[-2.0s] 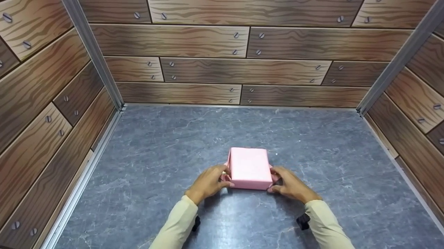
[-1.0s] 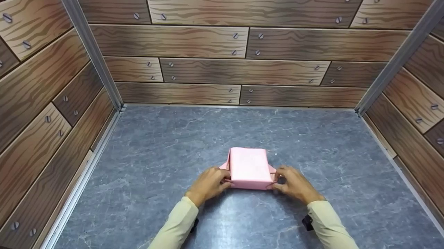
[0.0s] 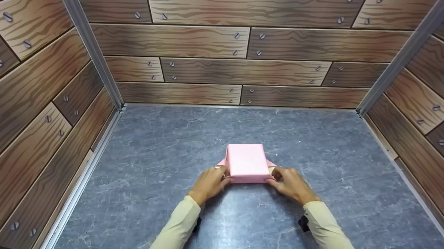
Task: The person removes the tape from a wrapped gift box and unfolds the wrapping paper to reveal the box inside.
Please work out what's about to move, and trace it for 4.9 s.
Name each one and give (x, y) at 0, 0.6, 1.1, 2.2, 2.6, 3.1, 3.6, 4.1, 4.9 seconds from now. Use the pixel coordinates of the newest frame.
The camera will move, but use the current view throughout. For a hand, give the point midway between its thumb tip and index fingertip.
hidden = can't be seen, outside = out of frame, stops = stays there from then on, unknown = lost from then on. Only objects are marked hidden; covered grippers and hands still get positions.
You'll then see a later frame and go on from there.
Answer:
pink wrapping paper with cream underside: (247, 163) (247, 161) (247, 161) (248, 162) (248, 162) (248, 162) (249, 163) (248, 168) (253, 192)
left hand: (237, 180) (236, 177) (235, 176) (232, 176) (228, 176) (225, 177) (226, 178) (226, 185) (238, 198)
right hand: (274, 182) (271, 177) (273, 177) (276, 176) (277, 177) (279, 178) (282, 181) (284, 187) (284, 193)

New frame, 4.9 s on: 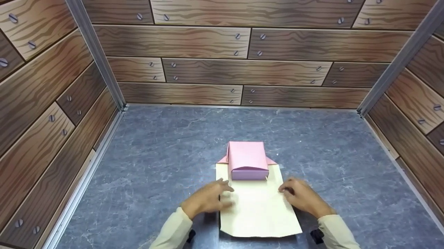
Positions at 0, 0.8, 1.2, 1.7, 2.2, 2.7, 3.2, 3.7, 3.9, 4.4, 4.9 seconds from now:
left hand: (239, 197) (240, 206) (242, 202) (255, 184) (249, 164) (241, 143) (234, 133) (231, 136) (230, 138) (229, 141) (233, 149)
right hand: (285, 192) (278, 203) (275, 201) (262, 184) (267, 169) (267, 155) (269, 142) (270, 145) (271, 147) (272, 149) (272, 150)

